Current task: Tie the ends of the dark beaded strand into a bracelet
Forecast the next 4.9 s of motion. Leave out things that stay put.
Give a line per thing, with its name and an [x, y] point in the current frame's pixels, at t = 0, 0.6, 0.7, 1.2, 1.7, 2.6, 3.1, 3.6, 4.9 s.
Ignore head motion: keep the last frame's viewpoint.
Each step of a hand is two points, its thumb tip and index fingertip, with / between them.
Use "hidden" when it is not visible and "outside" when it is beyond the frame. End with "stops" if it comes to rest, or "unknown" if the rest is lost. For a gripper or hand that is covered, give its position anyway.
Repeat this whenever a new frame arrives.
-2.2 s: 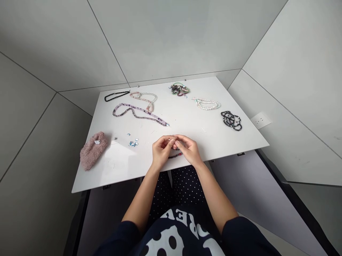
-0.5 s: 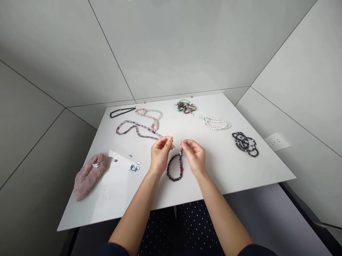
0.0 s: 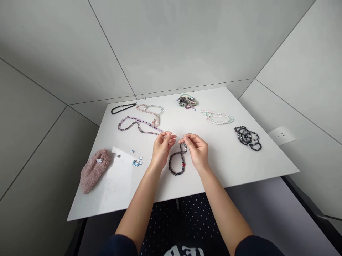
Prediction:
left hand: [171, 132]/[173, 134] [181, 137]/[181, 138] [181, 137]/[181, 139] [181, 138]/[182, 138] [178, 136]/[178, 138] [183, 141]/[178, 138] [181, 140]/[181, 137] [181, 141]/[184, 141] [183, 143]/[183, 147]
right hand: [185, 138]/[184, 137] [184, 138]/[184, 137] [184, 139]/[183, 138] [185, 138]/[183, 137] [186, 138]/[186, 137] [183, 140]/[181, 140] [182, 141]/[179, 140] [185, 138]/[183, 141] [180, 146]/[184, 147]

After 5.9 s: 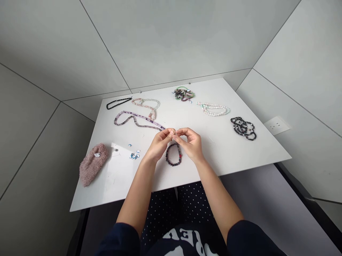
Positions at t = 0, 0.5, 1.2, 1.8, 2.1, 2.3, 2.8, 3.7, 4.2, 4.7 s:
left hand: [176, 132]/[176, 135] [176, 132]/[177, 136] [172, 129]/[172, 131] [163, 123]/[161, 127] [166, 126]/[164, 129] [165, 125]/[163, 129] [170, 127]/[168, 130] [173, 129]/[171, 131] [182, 136]/[180, 136] [176, 131]/[174, 132]
right hand: [174, 136]/[176, 134] [176, 135]/[176, 134] [183, 130]/[182, 131] [191, 126]/[192, 127] [194, 124]/[195, 127] [197, 123]/[199, 128] [189, 126]/[191, 127] [190, 125]/[191, 127] [181, 130]/[181, 130] [175, 135]/[173, 134]

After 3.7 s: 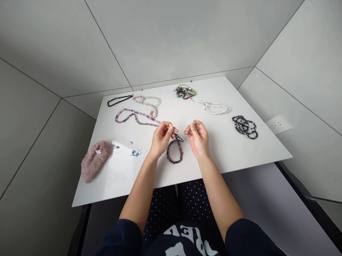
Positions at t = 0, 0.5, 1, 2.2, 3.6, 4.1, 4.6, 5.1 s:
left hand: [175, 126]/[173, 129] [184, 134]/[182, 134] [178, 129]/[176, 129] [178, 130]/[177, 130] [178, 131]/[176, 126] [182, 134]/[177, 129] [182, 134]/[176, 131] [178, 133]/[180, 133]
right hand: [192, 123]/[193, 125] [182, 128]/[183, 128] [176, 133]/[174, 132] [176, 132]/[176, 133] [179, 130]/[178, 134] [181, 129]/[178, 131] stops

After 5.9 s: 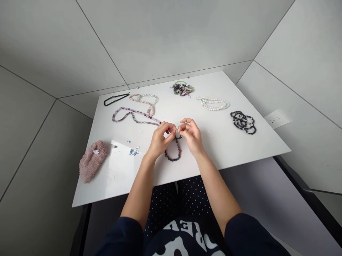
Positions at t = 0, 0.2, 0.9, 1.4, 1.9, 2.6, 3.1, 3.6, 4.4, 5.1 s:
left hand: [176, 130]/[176, 131] [178, 133]/[177, 134] [175, 129]/[175, 131] [177, 131]/[175, 131] [177, 129]/[175, 130] [160, 126]/[164, 126] [173, 129]/[172, 132] [164, 131]/[163, 129] [170, 127]/[169, 132] [177, 130]/[178, 127]
right hand: [181, 130]/[182, 124] [181, 131]/[185, 125] [178, 128]/[173, 128] [177, 127]/[176, 128] [179, 125]/[178, 127] [194, 119]/[193, 123] [189, 120]/[189, 123] [196, 118]/[198, 121] [188, 121]/[187, 124] [180, 125]/[180, 125]

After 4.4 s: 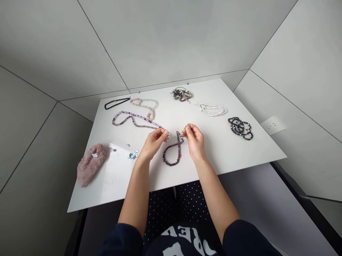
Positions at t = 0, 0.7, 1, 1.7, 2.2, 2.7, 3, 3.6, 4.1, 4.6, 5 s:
left hand: [169, 131]/[168, 136] [177, 135]/[177, 132] [176, 135]/[170, 130] [176, 138]/[173, 136] [175, 136]/[172, 137] [176, 137]/[174, 136] [176, 136]/[177, 138] [176, 137]/[176, 140] [174, 135]/[170, 138] [171, 132]/[167, 134] [161, 125]/[156, 130]
right hand: [187, 126]/[185, 129] [180, 130]/[179, 130] [178, 131]/[181, 128] [175, 135]/[184, 133] [176, 132]/[176, 134] [176, 132]/[177, 135] [178, 130]/[179, 133] [182, 129]/[181, 130] [174, 139]/[174, 135] [180, 130]/[180, 131] [187, 126]/[188, 128]

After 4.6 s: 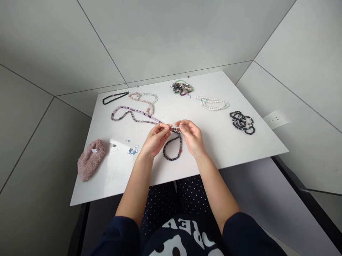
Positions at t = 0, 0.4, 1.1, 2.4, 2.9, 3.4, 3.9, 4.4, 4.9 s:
left hand: [171, 127]/[167, 129] [161, 119]/[155, 125] [162, 120]/[158, 126] [177, 129]/[172, 130] [173, 127]/[168, 127] [169, 124]/[165, 124] [170, 124]/[167, 124] [166, 125]/[171, 130] [176, 127]/[174, 127]
right hand: [180, 125]/[180, 126] [188, 120]/[189, 122] [187, 121]/[188, 123] [176, 127]/[176, 126] [171, 131]/[170, 131] [172, 130]/[172, 132] [170, 131]/[170, 134] [176, 126]/[176, 128] [175, 128]/[175, 129]

